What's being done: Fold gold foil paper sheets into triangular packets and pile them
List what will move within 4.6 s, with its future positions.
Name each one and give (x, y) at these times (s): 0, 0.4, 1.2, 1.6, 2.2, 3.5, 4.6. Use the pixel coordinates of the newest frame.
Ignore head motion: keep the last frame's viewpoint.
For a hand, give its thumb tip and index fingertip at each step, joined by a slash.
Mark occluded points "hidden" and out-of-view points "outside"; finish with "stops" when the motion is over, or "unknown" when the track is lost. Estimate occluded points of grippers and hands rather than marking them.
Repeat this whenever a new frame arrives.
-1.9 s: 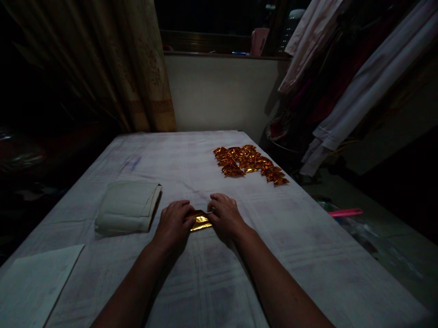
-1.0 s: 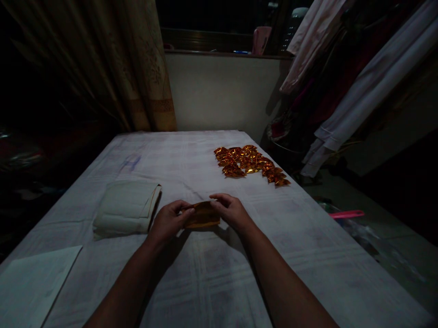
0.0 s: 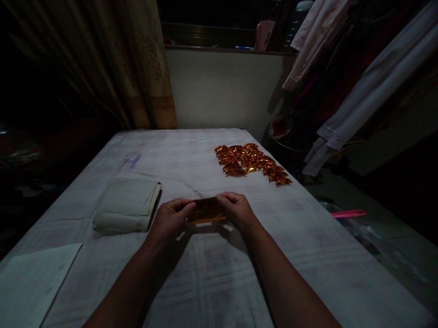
gold foil paper sheet: (206, 210) (206, 211) (207, 210) (207, 210) (207, 210) (206, 216) (200, 220)
left hand: (199, 204)/(196, 208) (199, 204)/(197, 208) (199, 208)/(196, 207) (204, 205)/(198, 208) (196, 203)/(193, 209) (192, 208)/(193, 214) (191, 214)/(195, 214)
right hand: (215, 198)/(213, 202) (214, 199)/(215, 203) (213, 202)/(214, 203) (212, 201)/(214, 202) (221, 193)/(216, 201) (211, 202)/(213, 206) (206, 235)/(202, 237)

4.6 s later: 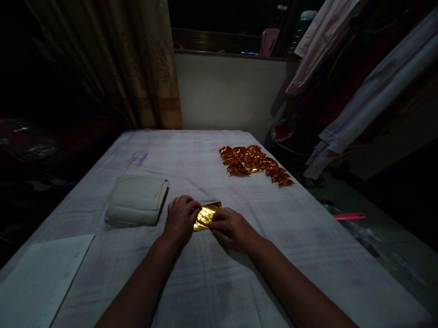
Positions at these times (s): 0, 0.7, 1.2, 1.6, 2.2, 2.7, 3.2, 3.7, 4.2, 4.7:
left hand: (197, 210)/(200, 210) (197, 209)/(200, 209) (197, 209)/(200, 209) (197, 209)/(200, 208) (201, 222)/(198, 211) (198, 230)/(200, 225) (202, 227)/(202, 229) (198, 220)/(196, 224) (197, 219)/(193, 225) (196, 218)/(196, 217)
right hand: (212, 229)/(208, 232) (196, 258)/(191, 233) (214, 247)/(218, 224) (215, 229)/(214, 208) (209, 232)/(211, 209) (210, 232)/(210, 210) (217, 228)/(211, 223) (221, 218)/(220, 220) (219, 213)/(223, 219) (221, 212)/(223, 214)

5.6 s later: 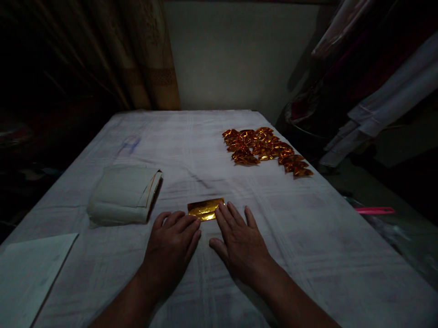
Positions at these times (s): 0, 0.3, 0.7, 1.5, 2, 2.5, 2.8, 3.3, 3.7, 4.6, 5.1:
gold foil paper sheet: (206, 210) (206, 210) (206, 211) (204, 210) (203, 214) (207, 211) (203, 211) (197, 207) (202, 216) (205, 221) (205, 220)
left hand: (199, 230)/(203, 222) (196, 230)/(198, 226) (195, 230)/(198, 227) (192, 225)/(193, 225) (190, 225)/(192, 224) (189, 224)/(191, 218) (192, 226)/(196, 215) (197, 231)/(200, 218) (188, 233)/(195, 223) (197, 243)/(194, 247) (193, 232)/(194, 231)
right hand: (208, 238)/(213, 210) (206, 238)/(211, 209) (206, 236)/(209, 211) (219, 213)/(215, 196) (220, 213)/(217, 212) (214, 218)/(213, 210) (213, 221)/(209, 215) (205, 220)/(195, 214) (212, 215)/(204, 204) (220, 232)/(220, 232) (223, 226)/(219, 221)

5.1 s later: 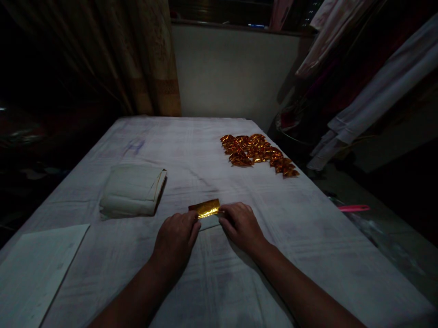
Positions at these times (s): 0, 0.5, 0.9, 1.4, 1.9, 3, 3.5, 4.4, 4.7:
gold foil paper sheet: (206, 213) (207, 213) (205, 212) (206, 213) (209, 213) (210, 216) (213, 223) (209, 217) (209, 216)
left hand: (196, 223)/(196, 223) (201, 229)/(205, 229) (200, 235)/(209, 228) (183, 243)/(196, 238) (199, 229)/(198, 223) (197, 222)/(201, 209) (208, 235)/(211, 220) (196, 216)/(196, 216) (199, 218)/(201, 213)
right hand: (222, 218)/(219, 213) (223, 217)/(221, 210) (216, 236)/(208, 222) (223, 237)/(218, 219) (222, 223)/(217, 206) (224, 212)/(224, 196) (225, 231)/(217, 214) (222, 215)/(220, 217) (222, 213)/(222, 216)

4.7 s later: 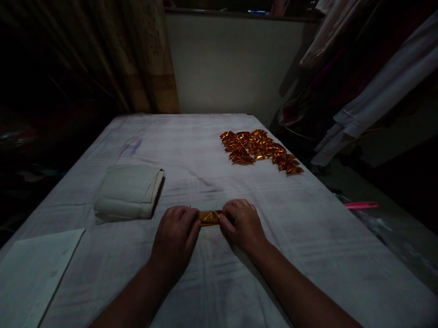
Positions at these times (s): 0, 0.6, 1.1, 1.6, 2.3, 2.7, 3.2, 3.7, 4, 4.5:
left hand: (198, 221)/(201, 215) (217, 242)/(221, 221) (216, 242)/(219, 220) (216, 240)/(219, 221) (214, 241)/(221, 221) (215, 242)/(220, 221) (214, 241)/(221, 222) (215, 242)/(220, 223) (216, 240)/(223, 222) (200, 246)/(206, 227)
right hand: (223, 215)/(223, 218) (222, 215)/(224, 218) (221, 213)/(225, 218) (220, 213)/(223, 217) (220, 214)/(224, 218) (224, 213)/(223, 207) (227, 212)/(222, 210) (223, 239)/(222, 213) (219, 242)/(218, 216) (218, 244)/(219, 216)

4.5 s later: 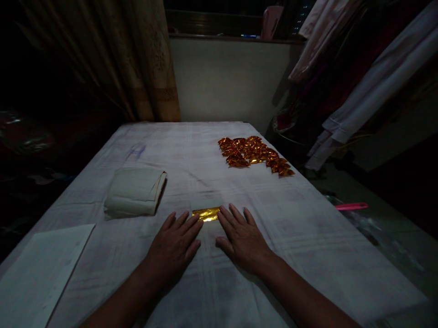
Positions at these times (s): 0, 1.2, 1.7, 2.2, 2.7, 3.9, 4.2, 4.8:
gold foil paper sheet: (207, 215) (207, 214) (209, 210) (208, 204) (207, 205) (205, 202) stops
left hand: (199, 239)/(204, 223) (194, 238)/(199, 225) (198, 226)/(201, 229) (201, 219)/(201, 217) (200, 220)/(201, 214) (196, 210)/(194, 215) stops
right hand: (215, 238)/(216, 214) (218, 235)/(217, 213) (214, 220)/(215, 200) (211, 219)/(204, 214) (202, 220)/(199, 212) (205, 208)/(208, 212) (205, 207)/(208, 211) (205, 206)/(207, 207)

